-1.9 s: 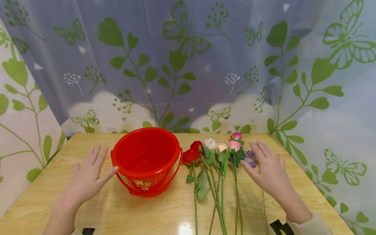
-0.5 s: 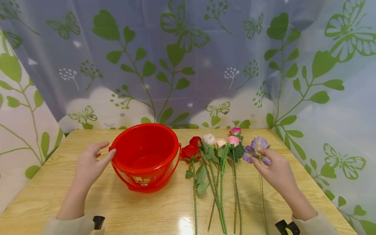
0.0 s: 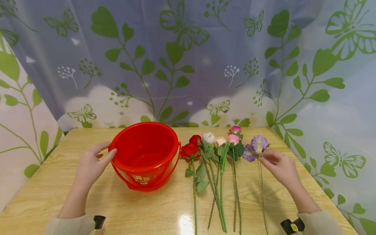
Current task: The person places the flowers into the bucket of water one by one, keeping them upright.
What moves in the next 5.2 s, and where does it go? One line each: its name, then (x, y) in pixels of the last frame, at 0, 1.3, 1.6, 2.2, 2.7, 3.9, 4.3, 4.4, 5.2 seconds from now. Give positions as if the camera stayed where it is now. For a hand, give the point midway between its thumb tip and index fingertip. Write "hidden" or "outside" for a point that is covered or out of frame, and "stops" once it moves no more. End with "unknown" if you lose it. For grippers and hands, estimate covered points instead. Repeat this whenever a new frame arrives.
purple iris: (258, 147) (258, 147) (257, 149) (260, 139) (262, 125) (242, 88) (246, 72) (250, 66) (233, 57)
right hand: (256, 154) (256, 170) (255, 171) (256, 164) (257, 155) (230, 132) (226, 118) (225, 113) (200, 99)

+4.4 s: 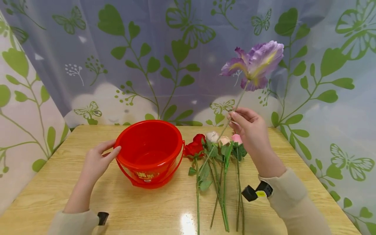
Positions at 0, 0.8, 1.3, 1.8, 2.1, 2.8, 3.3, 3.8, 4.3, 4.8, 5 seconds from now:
purple iris: (257, 66) (240, 56) (199, 67) (171, 85) (165, 90) (165, 99) (162, 100) (153, 101) stops
right hand: (230, 112) (205, 98) (180, 113) (168, 128) (165, 132) (162, 135) (161, 138) (167, 142) (182, 146) (197, 150) (203, 152)

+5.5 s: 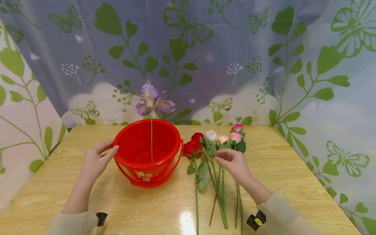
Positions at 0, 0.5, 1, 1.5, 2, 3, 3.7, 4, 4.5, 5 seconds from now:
light pink rose: (235, 138) (235, 138) (235, 138) (235, 138) (235, 138) (236, 137) (237, 132) (237, 129) (242, 119) (245, 108)
right hand: (213, 154) (224, 157) (232, 161) (236, 164) (235, 168) (236, 169) (237, 167) (237, 165) (240, 158) (241, 151)

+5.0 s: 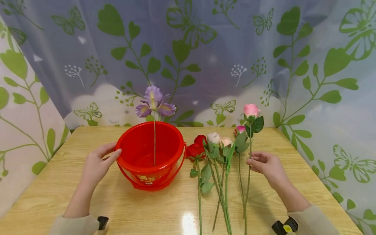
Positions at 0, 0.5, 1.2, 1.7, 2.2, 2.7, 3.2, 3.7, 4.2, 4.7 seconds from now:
light pink rose: (251, 112) (242, 102) (224, 92) (212, 85) (211, 74) (231, 53) (235, 53) (201, 69) (183, 79) (179, 83)
right hand: (245, 154) (237, 151) (220, 144) (208, 139) (202, 131) (205, 113) (199, 108) (181, 122) (175, 130) (173, 133)

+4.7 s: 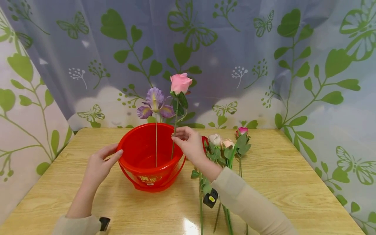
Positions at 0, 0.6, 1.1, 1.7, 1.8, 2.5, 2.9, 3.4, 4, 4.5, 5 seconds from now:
light pink rose: (180, 84) (181, 102) (173, 102) stops
right hand: (174, 134) (172, 136) (177, 138) (194, 146) (197, 147) (218, 155) (226, 159) (233, 163) (240, 170) (240, 175) (240, 176)

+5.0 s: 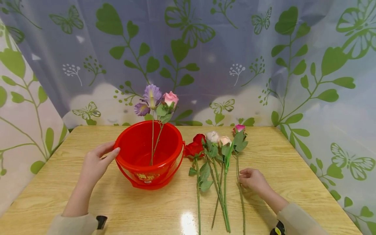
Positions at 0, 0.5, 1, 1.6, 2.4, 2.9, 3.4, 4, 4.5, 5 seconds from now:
magenta rose: (240, 128) (240, 128) (241, 127) (246, 113) (253, 69) (253, 32) (253, 22) (210, 21) (194, 15) (174, 37)
right hand: (237, 174) (236, 174) (237, 172) (238, 167) (236, 144) (227, 120) (213, 99) (181, 102) (170, 121) (168, 131)

